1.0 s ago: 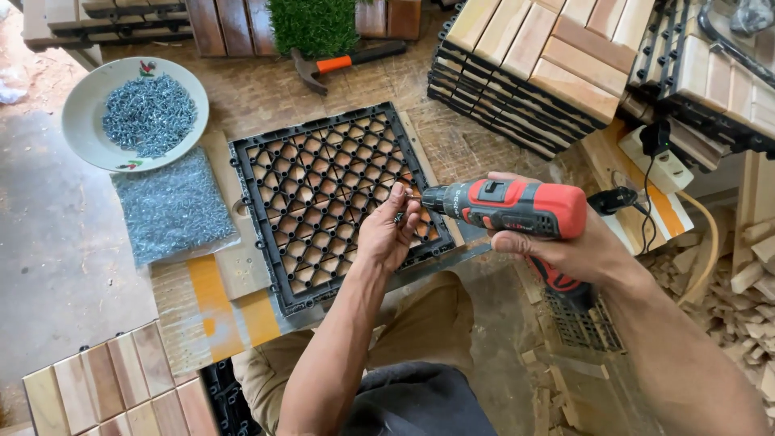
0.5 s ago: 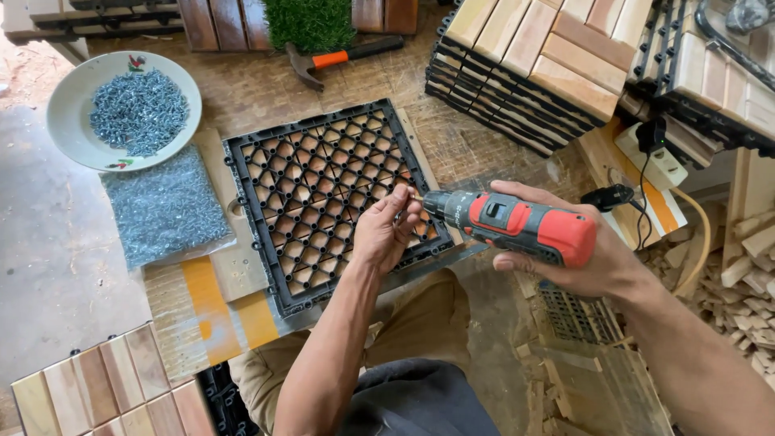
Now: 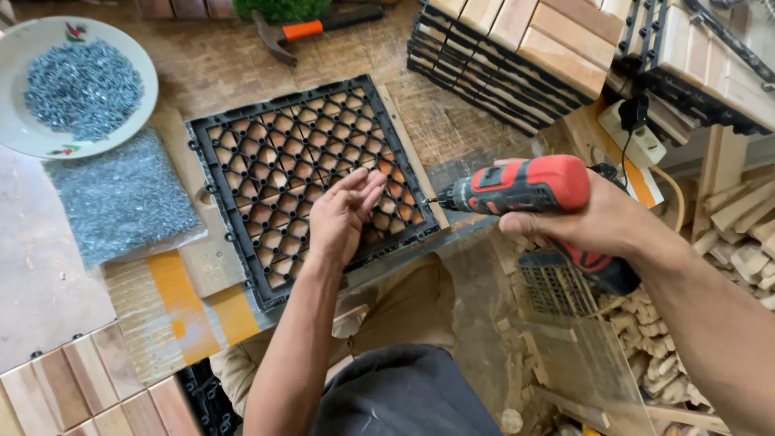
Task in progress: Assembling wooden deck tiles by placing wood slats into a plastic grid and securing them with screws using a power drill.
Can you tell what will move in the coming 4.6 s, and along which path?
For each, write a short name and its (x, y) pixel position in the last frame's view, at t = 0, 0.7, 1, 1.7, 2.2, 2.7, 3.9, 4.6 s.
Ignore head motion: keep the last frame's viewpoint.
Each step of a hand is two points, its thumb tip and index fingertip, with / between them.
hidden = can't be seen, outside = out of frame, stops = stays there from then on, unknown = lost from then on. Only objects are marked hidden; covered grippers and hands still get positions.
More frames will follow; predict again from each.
red and black cordless drill: (527, 189) (473, 182) (472, 175) (508, 204) (506, 244) (492, 270) (438, 216) (437, 232)
handful of small screws: hidden hidden hidden (358, 212) (364, 226) (369, 232) hidden hidden
small silver screw: hidden hidden hidden hidden (373, 195) (380, 209) hidden hidden
left hand: (360, 197)/(367, 172) (356, 182)/(358, 174) (363, 180)/(367, 181) (365, 178)/(368, 181) (360, 189)/(371, 196) (372, 197)/(380, 206) (325, 210)/(319, 233) (291, 227)/(300, 200)
right hand: (505, 227)/(492, 168) (464, 217)/(444, 168) (458, 217)/(435, 171) (490, 242)/(478, 170) (474, 281)/(479, 203) (468, 300)/(464, 226) (419, 266)/(409, 234) (430, 285)/(404, 219)

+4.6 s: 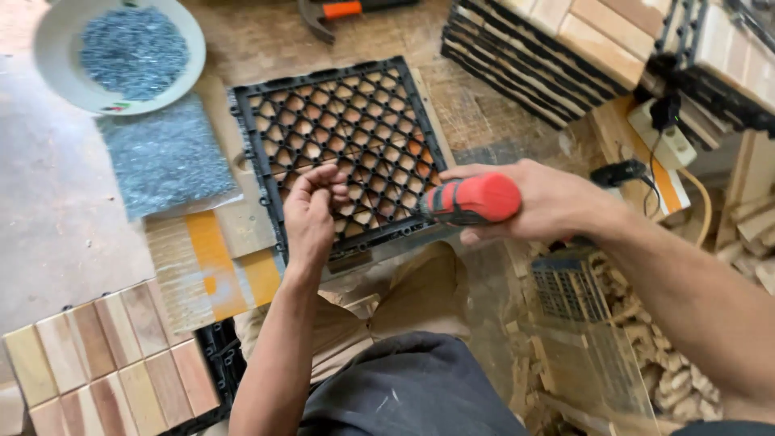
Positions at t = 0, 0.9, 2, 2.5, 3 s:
red and black cordless drill: (475, 200) (513, 219) (505, 184) (448, 191) (437, 180)
small silver screw: hidden (378, 188) (394, 196) (375, 212) hidden
left hand: (326, 194)/(336, 168) (364, 184)/(376, 185) (328, 183)/(336, 163) (331, 177)/(332, 160) (338, 183)/(339, 168)
right hand: (465, 249)/(441, 187) (479, 255)/(477, 195) (487, 226)/(467, 184) (430, 232)/(418, 182) (420, 227)/(400, 196)

